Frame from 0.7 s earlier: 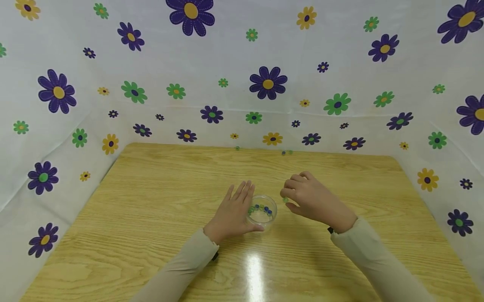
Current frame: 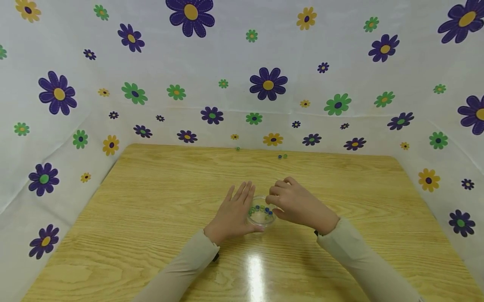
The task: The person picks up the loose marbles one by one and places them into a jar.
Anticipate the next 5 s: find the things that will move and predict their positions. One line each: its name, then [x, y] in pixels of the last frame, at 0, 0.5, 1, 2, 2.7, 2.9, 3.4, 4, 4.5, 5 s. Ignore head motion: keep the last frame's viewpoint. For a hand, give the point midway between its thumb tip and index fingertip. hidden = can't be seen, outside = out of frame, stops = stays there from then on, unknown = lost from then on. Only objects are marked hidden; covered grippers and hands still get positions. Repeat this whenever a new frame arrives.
right hand: [262, 203] [264, 206] [272, 210] [319, 206] [333, 216] [336, 219] [336, 227] [336, 236] stops

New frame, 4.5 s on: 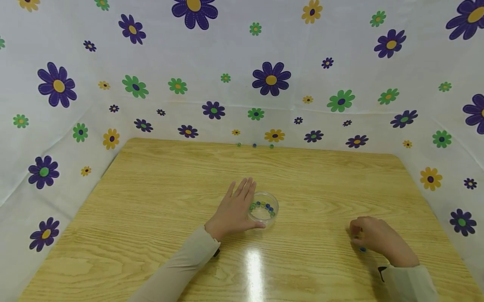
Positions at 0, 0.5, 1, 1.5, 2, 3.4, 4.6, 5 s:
blue glass marble: hidden [356, 236] [353, 232] [346, 219] [339, 210] [288, 202] hidden hidden
right hand: [337, 235] [337, 235] [334, 230] [329, 217] [319, 207] [275, 200] [252, 208] [254, 208]

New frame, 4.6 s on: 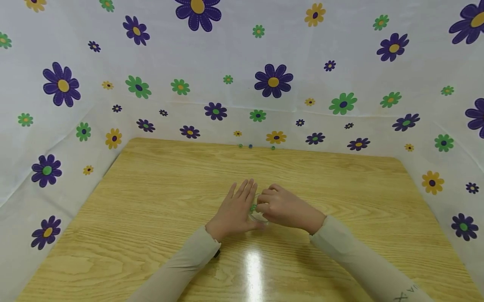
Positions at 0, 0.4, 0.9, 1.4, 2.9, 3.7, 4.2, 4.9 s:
right hand: [253, 209] [255, 209] [264, 207] [292, 198] [340, 224] [343, 237] [345, 243] [345, 245]

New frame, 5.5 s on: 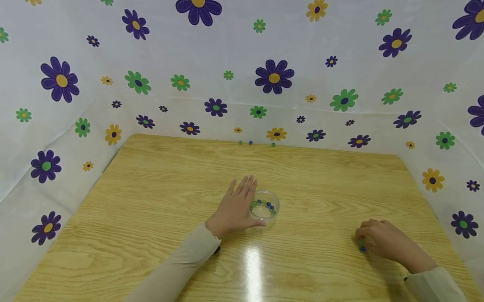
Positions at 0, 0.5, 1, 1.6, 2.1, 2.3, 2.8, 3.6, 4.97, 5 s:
green glass marble: [361, 242] [362, 240] [361, 235] [361, 234] [356, 222] [352, 218] [334, 210] [290, 205] hidden hidden
right hand: [344, 240] [344, 238] [343, 235] [344, 233] [339, 221] [331, 216] [315, 206] [279, 201] [264, 201] [264, 201]

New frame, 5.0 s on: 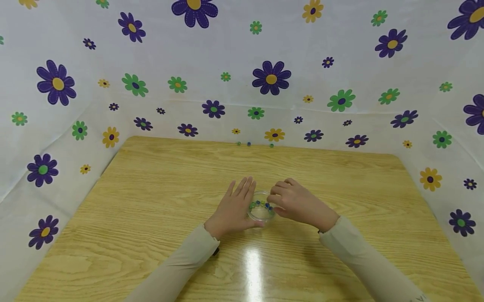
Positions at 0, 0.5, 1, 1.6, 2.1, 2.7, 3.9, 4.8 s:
right hand: [262, 202] [275, 201] [293, 198] [313, 208] [330, 222] [336, 234] [344, 248] [341, 247]

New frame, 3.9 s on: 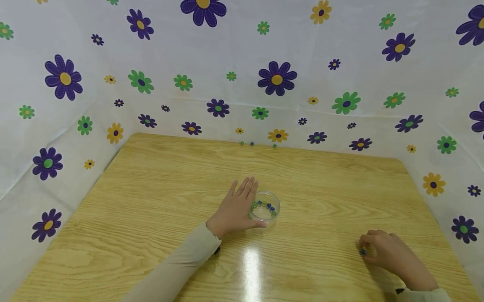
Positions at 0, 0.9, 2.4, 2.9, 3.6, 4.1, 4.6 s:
blue glass marble: [362, 252] [362, 249] [337, 209] [316, 198] [290, 197] [274, 202] [262, 210]
right hand: [346, 251] [343, 249] [320, 207] [302, 197] [276, 195] [264, 199] [264, 200]

